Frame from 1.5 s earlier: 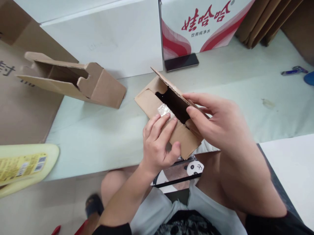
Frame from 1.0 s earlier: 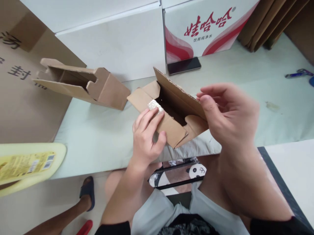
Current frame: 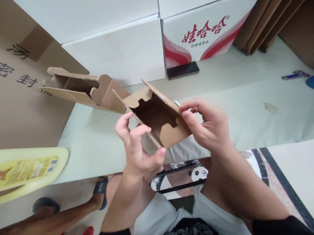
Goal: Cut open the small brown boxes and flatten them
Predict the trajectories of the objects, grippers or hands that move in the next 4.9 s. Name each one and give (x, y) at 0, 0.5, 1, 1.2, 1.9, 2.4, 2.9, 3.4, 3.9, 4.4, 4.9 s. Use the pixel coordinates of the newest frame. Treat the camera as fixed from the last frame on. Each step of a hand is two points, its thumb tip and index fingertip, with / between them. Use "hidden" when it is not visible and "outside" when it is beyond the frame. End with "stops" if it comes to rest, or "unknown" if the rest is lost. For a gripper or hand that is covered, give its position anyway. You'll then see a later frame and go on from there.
small brown cardboard box: (156, 116) (150, 109) (156, 108) (155, 109) (150, 140) (144, 138) (139, 122) (135, 94) (291, 60) (270, 29) (255, 7)
left hand: (166, 149)/(151, 130) (124, 122)/(119, 123) (130, 126)/(138, 121) (138, 126)/(132, 120) unknown
right hand: (182, 111)/(177, 114) (185, 101)/(179, 110) (179, 116)/(179, 101) (179, 115)/(182, 99) (194, 119)/(179, 115) (198, 114)/(174, 126) (180, 116)/(180, 112) (219, 133)/(212, 117) (277, 108)/(286, 104) unknown

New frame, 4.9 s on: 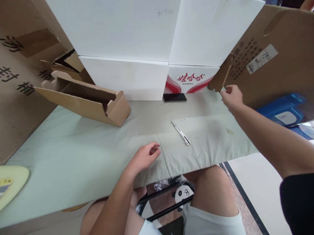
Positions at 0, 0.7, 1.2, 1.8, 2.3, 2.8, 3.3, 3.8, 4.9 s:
small brown cardboard box: (221, 77) (207, 89) stops
small brown cardboard box: (89, 101) (85, 108) (127, 171) (124, 165) (128, 163) (125, 142) (139, 143) (146, 142) (144, 143)
silver utility knife: (181, 133) (181, 133) (181, 133) (181, 133) (181, 133) (181, 133) (181, 133) (181, 133) (156, 138)
left hand: (161, 150)/(161, 148) (130, 144)/(134, 142) (86, 159)/(88, 130) (100, 149)/(102, 149) (122, 144)/(127, 131) (74, 135)/(97, 126) (125, 140)/(126, 143) (140, 149)/(143, 136) (143, 147)/(145, 131)
right hand: (219, 93)/(221, 89) (124, 115)/(109, 111) outside (156, 175)/(151, 173) (152, 189)/(143, 169) (160, 169)/(159, 138) (155, 158)/(148, 152) (182, 138)/(183, 131) (168, 148)/(159, 138)

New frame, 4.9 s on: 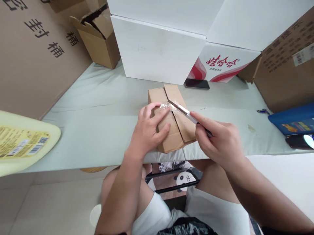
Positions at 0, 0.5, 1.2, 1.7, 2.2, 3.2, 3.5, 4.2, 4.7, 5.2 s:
silver utility knife: (187, 114) (184, 113) (185, 120) (183, 119) (186, 122) (195, 124) (197, 125) (183, 127) (183, 123) (178, 121)
right hand: (201, 125)/(189, 115) (196, 124)/(184, 114) (192, 128)/(183, 127) (191, 129)/(183, 129) (193, 132)/(184, 131) (204, 132)/(191, 123) (208, 135)/(195, 123) (191, 136)/(182, 128) (192, 142)/(184, 127) (189, 138)/(181, 122)

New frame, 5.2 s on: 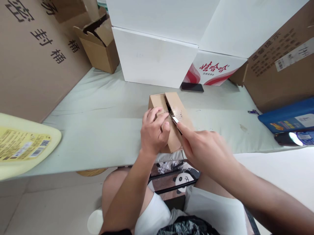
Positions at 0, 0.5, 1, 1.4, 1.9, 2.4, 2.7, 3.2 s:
small brown cardboard box: (170, 121) (171, 121) (171, 119) (172, 118) (167, 118) (187, 120) (198, 118) (253, 95)
silver utility knife: (176, 122) (189, 135) (203, 121) (201, 125) stops
left hand: (167, 121)/(170, 114) (166, 121)/(170, 114) (163, 121)/(165, 109) (164, 122)/(165, 108) (158, 123)/(165, 114) (181, 128)/(185, 118) (178, 129)/(179, 116) (177, 126)/(175, 119)
right hand: (186, 137)/(178, 123) (205, 151)/(192, 138) (208, 133)/(203, 124) (194, 135)/(189, 120) (185, 149)/(183, 121) (176, 149)/(197, 131) (200, 144)/(224, 129) (239, 113)/(270, 100)

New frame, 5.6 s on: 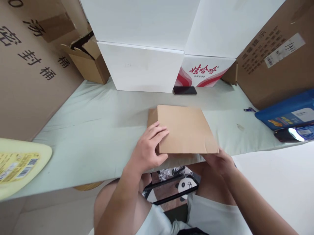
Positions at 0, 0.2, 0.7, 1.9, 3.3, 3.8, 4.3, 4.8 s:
small brown cardboard box: (184, 131) (181, 133) (177, 134) (194, 139) (175, 142) (263, 80) (283, 62) (235, 77)
left hand: (161, 151)/(169, 133) (155, 155)/(167, 140) (142, 153)/(152, 136) (168, 153)/(177, 133) (148, 130)/(134, 118) (143, 127)/(140, 120) (152, 129)/(146, 121) (152, 129)/(148, 120)

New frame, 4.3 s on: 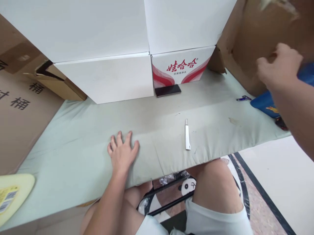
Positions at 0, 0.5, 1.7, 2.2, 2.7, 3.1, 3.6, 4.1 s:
small brown cardboard box: (270, 39) (219, 67) stops
small brown cardboard box: (58, 85) (58, 85) (53, 113) (114, 152) (137, 155) (136, 156) (139, 155) hidden
left hand: (135, 141)/(130, 133) (133, 142)/(130, 132) (14, 179)/(2, 180) (61, 149)/(70, 151) (99, 145)/(97, 141) (68, 174)/(118, 149) (107, 155)/(101, 135) unknown
right hand: (257, 61)/(264, 58) (196, 150)/(195, 145) (65, 106)/(59, 108) (143, 148)/(145, 131) (175, 161)/(164, 165) (163, 165)/(157, 136) (170, 146)/(161, 151) (149, 154)/(146, 136)

